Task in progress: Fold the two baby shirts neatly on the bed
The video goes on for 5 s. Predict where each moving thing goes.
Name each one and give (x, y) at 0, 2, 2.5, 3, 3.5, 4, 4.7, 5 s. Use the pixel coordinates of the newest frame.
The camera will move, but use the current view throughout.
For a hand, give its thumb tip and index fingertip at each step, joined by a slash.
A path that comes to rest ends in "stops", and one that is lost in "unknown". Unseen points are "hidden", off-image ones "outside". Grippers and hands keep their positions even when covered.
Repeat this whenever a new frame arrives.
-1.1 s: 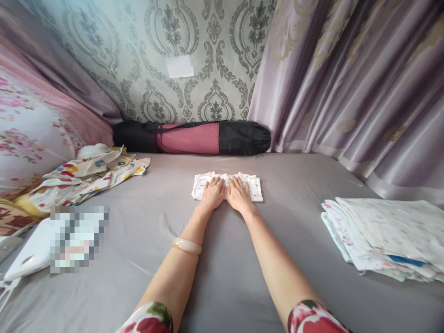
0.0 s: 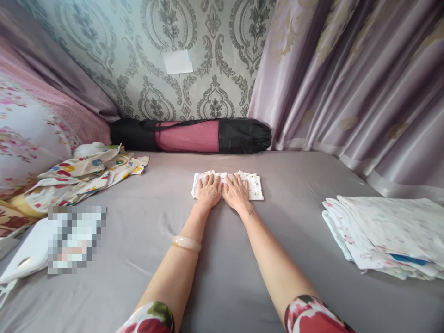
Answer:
white baby shirt with small print: (228, 186) (228, 185) (226, 186) (227, 184) (228, 176) (229, 199) (228, 214) (228, 213)
left hand: (222, 184)/(219, 177) (206, 180)/(207, 173) (208, 180)/(206, 173) (206, 178)/(206, 172) (204, 166)/(204, 162) (196, 199)/(201, 196) (191, 218)/(202, 215) (224, 207)/(227, 199)
right hand: (225, 184)/(226, 176) (249, 181)/(248, 173) unknown

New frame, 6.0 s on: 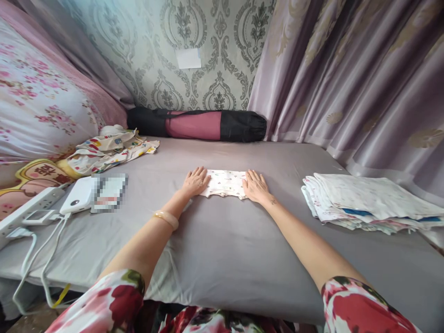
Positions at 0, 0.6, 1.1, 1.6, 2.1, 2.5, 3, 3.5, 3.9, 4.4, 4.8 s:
left hand: (209, 177)/(209, 172) (212, 176)/(210, 171) (212, 176)/(210, 172) (217, 179)/(217, 174) (222, 178)/(222, 173) (223, 180)/(223, 175) (201, 180)/(203, 174) (197, 178)/(198, 172) (194, 176)/(197, 172) stops
right hand: (243, 180)/(246, 173) (241, 178)/(245, 172) (240, 178)/(243, 172) (233, 180)/(235, 173) (227, 179)/(228, 172) (227, 179)/(228, 173) (217, 180)/(221, 171) (208, 178)/(212, 170) (205, 179)/(211, 171) (199, 178)/(204, 169) (198, 177)/(203, 169)

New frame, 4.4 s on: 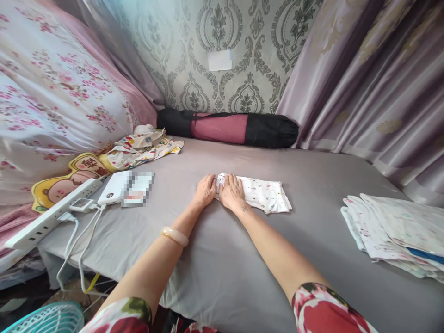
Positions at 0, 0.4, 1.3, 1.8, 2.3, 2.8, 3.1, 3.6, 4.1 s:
left hand: (213, 181)/(217, 177) (215, 179)/(219, 178) (225, 189)/(230, 183) stops
right hand: (221, 184)/(226, 175) (220, 183)/(225, 174) (229, 186)/(232, 177) (234, 184)/(235, 176) (238, 185)/(240, 178) (246, 185)/(249, 178) (249, 184)/(250, 177) (255, 187)/(257, 180) (268, 193)/(269, 183)

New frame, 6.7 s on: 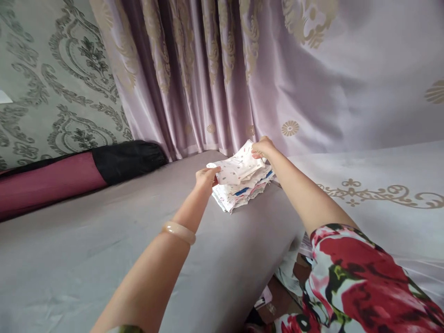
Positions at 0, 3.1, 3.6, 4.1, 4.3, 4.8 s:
cream baby shirt with colorful letters: hidden hidden hidden hidden outside (53, 232)
right hand: (249, 148)/(252, 147) (132, 236)/(136, 222) (131, 236)/(136, 222) (131, 236)/(133, 223) (131, 235)/(132, 222) (141, 214)/(140, 210)

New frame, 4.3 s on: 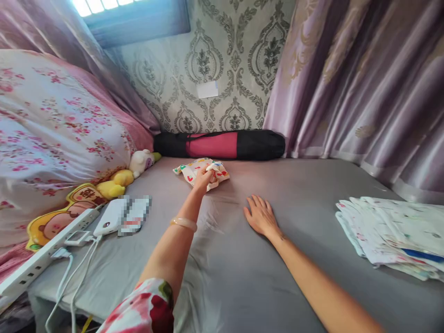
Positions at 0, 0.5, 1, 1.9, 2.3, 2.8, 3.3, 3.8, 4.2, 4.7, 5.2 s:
cream baby shirt with colorful letters: (203, 173) (233, 185) (269, 191) (271, 207) (286, 204) (296, 201) (286, 199) (266, 186) (246, 165) (251, 144) (259, 165)
left hand: (214, 171)/(216, 169) (252, 189)/(254, 188) (256, 189)/(261, 180) (258, 178)/(259, 188) (256, 178)/(260, 194) (270, 185)/(266, 188) (253, 170)/(248, 175) (233, 156)/(229, 157) (215, 111)/(217, 115) (221, 96)/(222, 99) unknown
right hand: (247, 207)/(247, 198) (260, 197)/(259, 194) (313, 177)/(318, 180) (283, 185)/(281, 189) (314, 174)/(312, 175) (327, 168)/(324, 169) (317, 169)/(312, 170) (300, 155)/(293, 157) (291, 105)/(291, 114) (293, 91)/(288, 100) (296, 83)/(295, 98)

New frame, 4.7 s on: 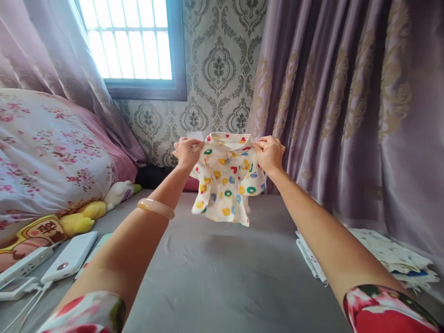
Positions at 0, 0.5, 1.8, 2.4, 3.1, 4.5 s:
cream baby shirt with colorful letters: (225, 179) (232, 196) (232, 192) (234, 177) (223, 245) (226, 255)
right hand: (250, 148)/(248, 153) (251, 145)/(253, 152) (252, 145)/(251, 149) (258, 143)/(256, 147) (250, 159)/(252, 164) (239, 204)/(237, 204)

